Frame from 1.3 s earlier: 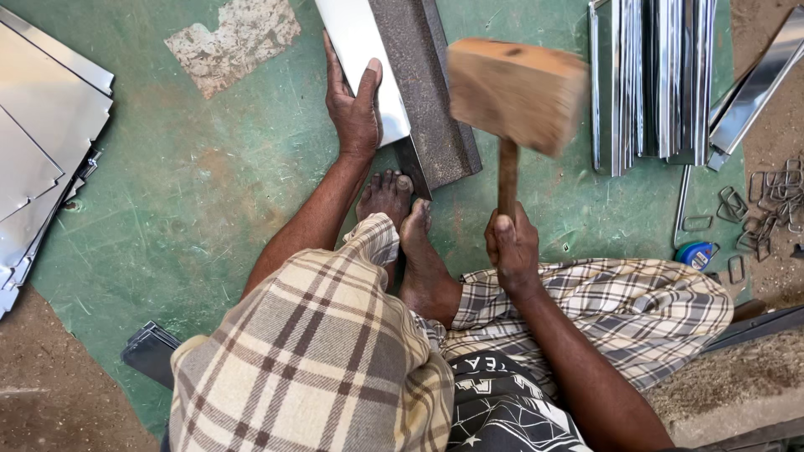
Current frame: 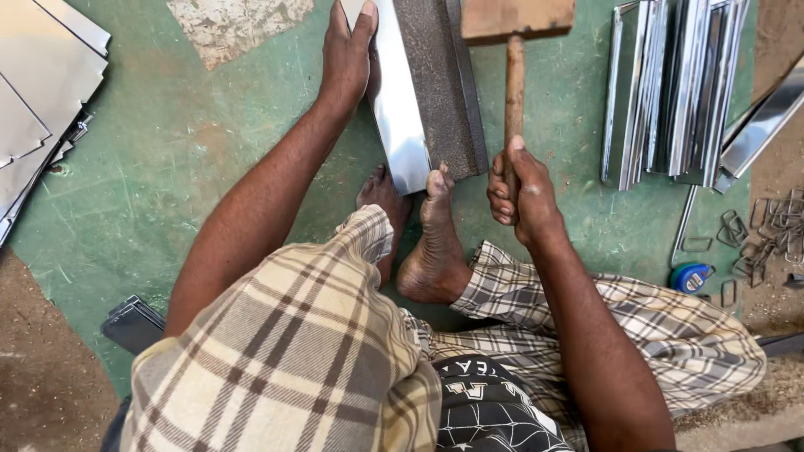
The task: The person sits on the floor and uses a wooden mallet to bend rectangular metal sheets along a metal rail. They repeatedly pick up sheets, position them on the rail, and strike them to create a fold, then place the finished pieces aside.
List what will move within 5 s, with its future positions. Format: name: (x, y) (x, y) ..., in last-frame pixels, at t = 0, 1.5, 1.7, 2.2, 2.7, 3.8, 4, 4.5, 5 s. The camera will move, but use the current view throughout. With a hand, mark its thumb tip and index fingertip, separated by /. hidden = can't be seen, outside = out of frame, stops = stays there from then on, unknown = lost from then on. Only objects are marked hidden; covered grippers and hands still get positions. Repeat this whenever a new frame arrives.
wooden mallet: (516, 31) (487, 16) (488, 55) (577, 139) (617, 75) outside outside (553, 55) (511, 90)
left hand: outside outside outside (377, 2)/outside (375, 4)/outside outside outside (374, 5)/outside (402, 75)/(372, 56)
right hand: (521, 140)/(503, 170) (491, 138)/(490, 158) (494, 176)/(496, 189) (522, 223)/(510, 247) (538, 187)/(509, 207) (518, 94)/(489, 125) (551, 105)/(512, 126) (527, 161)/(496, 188) (510, 179)/(489, 211)

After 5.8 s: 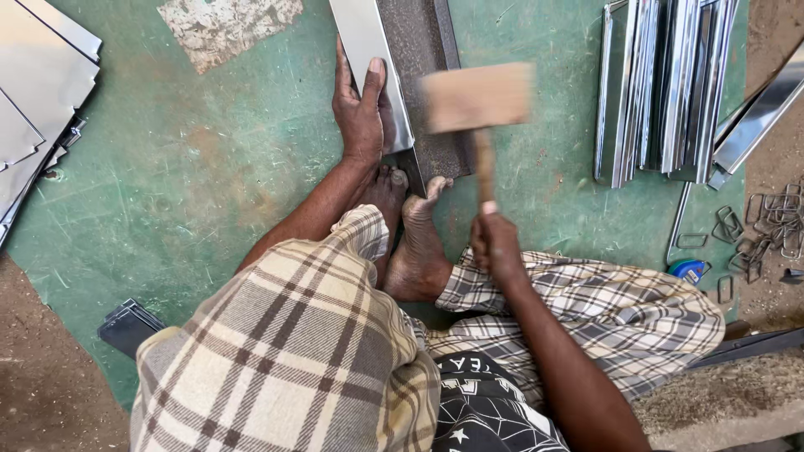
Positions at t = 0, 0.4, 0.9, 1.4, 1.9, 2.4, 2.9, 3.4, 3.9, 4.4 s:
wooden mallet: (479, 109) (489, 124) (636, 85) (571, 68) (590, 36) (462, 36) (510, 35) (480, 28) (470, 24) (559, 109)
shiny rectangular metal strip: (376, 53) (376, 53) (375, 60) (374, 69) (377, 78) (376, 76) (378, 81) (376, 76) stops
left hand: (375, 68)/(341, 38) (376, 65)/(343, 35) (376, 71)/(349, 45) (380, 88)/(351, 63) (377, 86)/(353, 59) (378, 89)/(351, 65) (382, 89)/(353, 62) (382, 88)/(350, 61) (379, 88)/(349, 63) (373, 88)/(346, 62)
right hand: (492, 203)/(480, 231) (494, 209)/(481, 242) (559, 190)/(517, 207) (527, 174)/(491, 200) (540, 128)/(497, 153) (468, 86)/(454, 129) (512, 75)/(488, 106) (481, 86)/(471, 118) (479, 77)/(459, 118) (528, 207)/(497, 234)

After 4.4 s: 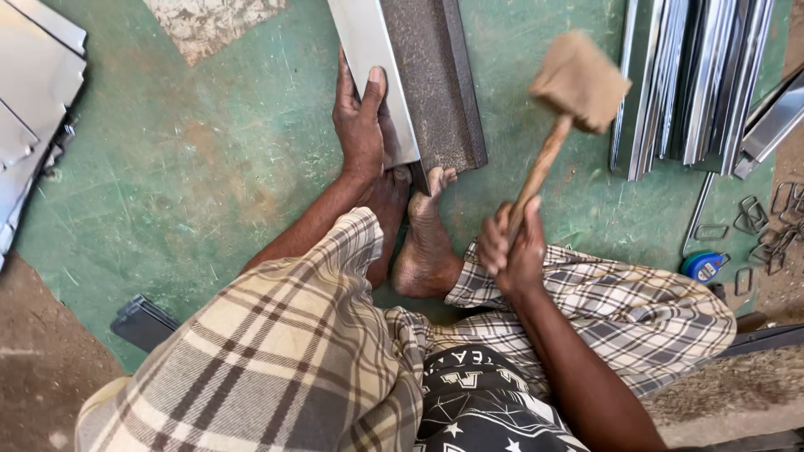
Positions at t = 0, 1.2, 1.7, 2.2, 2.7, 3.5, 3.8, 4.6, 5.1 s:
wooden mallet: (574, 95) (523, 89) stops
shiny rectangular metal strip: (374, 63) (442, 21) (602, 76) (570, 76) (571, 64) (589, 41) (596, 43) (606, 77) (606, 77)
left hand: (375, 75)/(346, 45) (439, 124)/(431, 91) (455, 166)/(465, 123) (443, 165)/(450, 127) (388, 153)/(392, 115) (289, 227)/(274, 201) (291, 227)/(275, 204) (227, 305)/(176, 323) (226, 310)/(191, 327)
right hand: (538, 199)/(506, 228) (426, 172)/(466, 109) (588, 148)/(621, 104) (572, 141)/(597, 102) (539, 125)/(560, 83) (554, 106)/(577, 64) (553, 94)/(596, 56) (450, 179)/(455, 154) (454, 184)/(457, 144)

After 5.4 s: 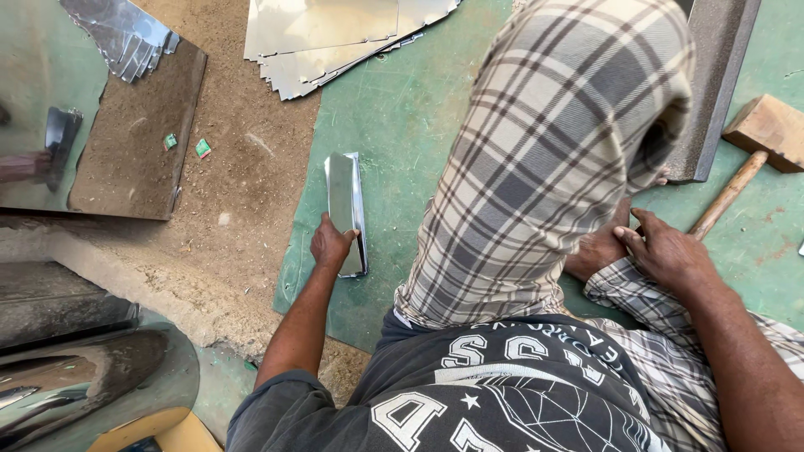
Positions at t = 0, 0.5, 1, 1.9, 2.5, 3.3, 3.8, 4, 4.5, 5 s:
wooden mallet: (765, 143) (765, 143) (765, 143) (765, 143) (765, 143) (782, 149) (713, 142) outside outside outside
shiny rectangular metal strip: (343, 211) (381, 168) (626, 94) (564, 117) stops
left hand: (358, 231)/(330, 217) (383, 184)/(376, 174) (593, 100)/(650, 74) (536, 153)/(587, 87) (625, 130)/(608, 127) (621, 131)/(623, 117) (623, 131)/(630, 114) stops
right hand: (618, 230)/(639, 211) (582, 257)/(609, 266) (706, 175)/(689, 168) (646, 151)/(652, 142) (641, 149)/(646, 145) (733, 255)/(687, 272) (681, 248)/(654, 268) (753, 249)/(724, 262) (749, 250)/(717, 270) (771, 262)/(721, 267)

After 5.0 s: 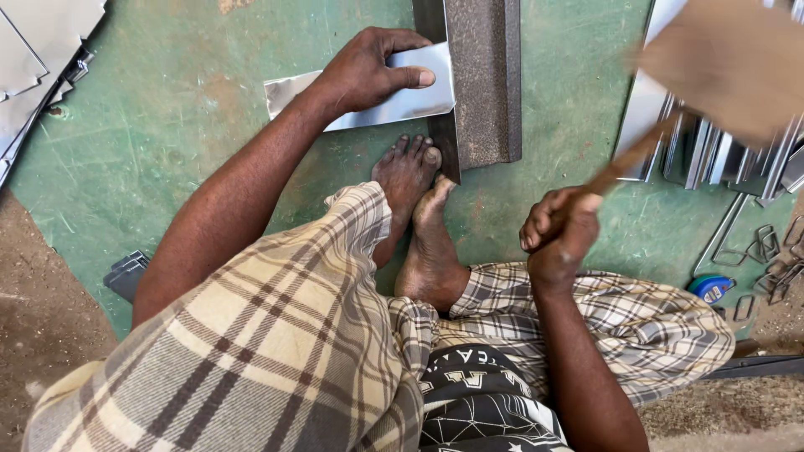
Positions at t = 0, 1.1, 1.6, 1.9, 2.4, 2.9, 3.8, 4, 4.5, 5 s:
wooden mallet: (716, 82) (563, 76) (510, 79) (578, 84) stops
shiny rectangular metal strip: (361, 92) (361, 92) (360, 91) (360, 91) (361, 91) (440, 71) (374, 112) (371, 116) (365, 117) (362, 100)
left hand: (430, 84)/(430, 53) (428, 84)/(425, 54) (430, 86)/(428, 53) (429, 87)/(420, 57) (378, 130)/(402, 134) (390, 85)/(370, 72) (367, 104)/(376, 79) (375, 106)/(381, 81) (434, 110)/(437, 78) (431, 93)/(431, 60)
right hand: (588, 203)/(554, 209) (525, 185)/(509, 213) (519, 191)/(518, 209) (559, 171)/(533, 200) (544, 174)/(558, 161) (520, 166)/(520, 155) (463, 121)/(468, 93) (458, 129)/(465, 87) (490, 136)/(510, 100) (545, 185)/(530, 198)

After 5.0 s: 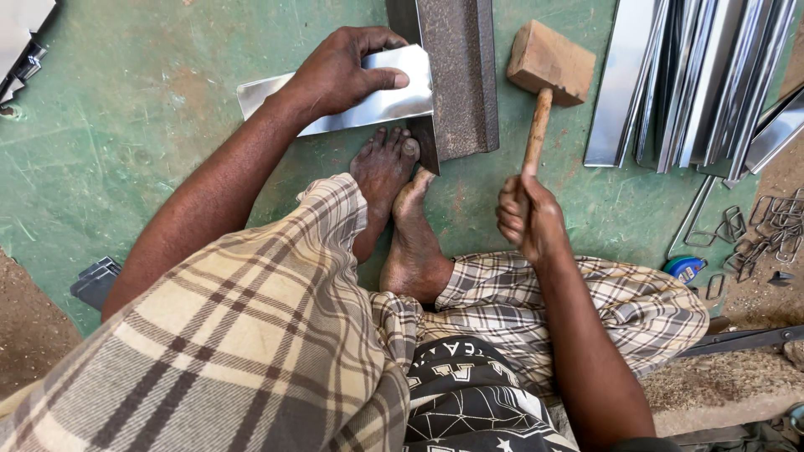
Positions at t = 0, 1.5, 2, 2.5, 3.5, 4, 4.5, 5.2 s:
wooden mallet: (549, 75) (583, 66) (530, 65) (616, 85) (551, 77) (491, 43) (488, 57) (486, 45)
shiny rectangular metal strip: (338, 94) (338, 91) (337, 91) (337, 91) (331, 46) (402, 32) (394, 30) (394, 29)
left hand: (407, 86)/(406, 52) (406, 85)/(405, 46) (404, 84)/(403, 50) (404, 82)/(405, 51) (317, 51)/(321, 37) (396, 40)/(396, 35) (405, 63)/(387, 33) (402, 65)/(389, 35)
right hand: (524, 175)/(510, 188) (542, 184)/(512, 201) (519, 169)/(496, 199) (541, 187)/(513, 198) (535, 167)/(506, 190) (496, 158)/(487, 186) (498, 175)/(492, 199) (495, 171)/(489, 197)

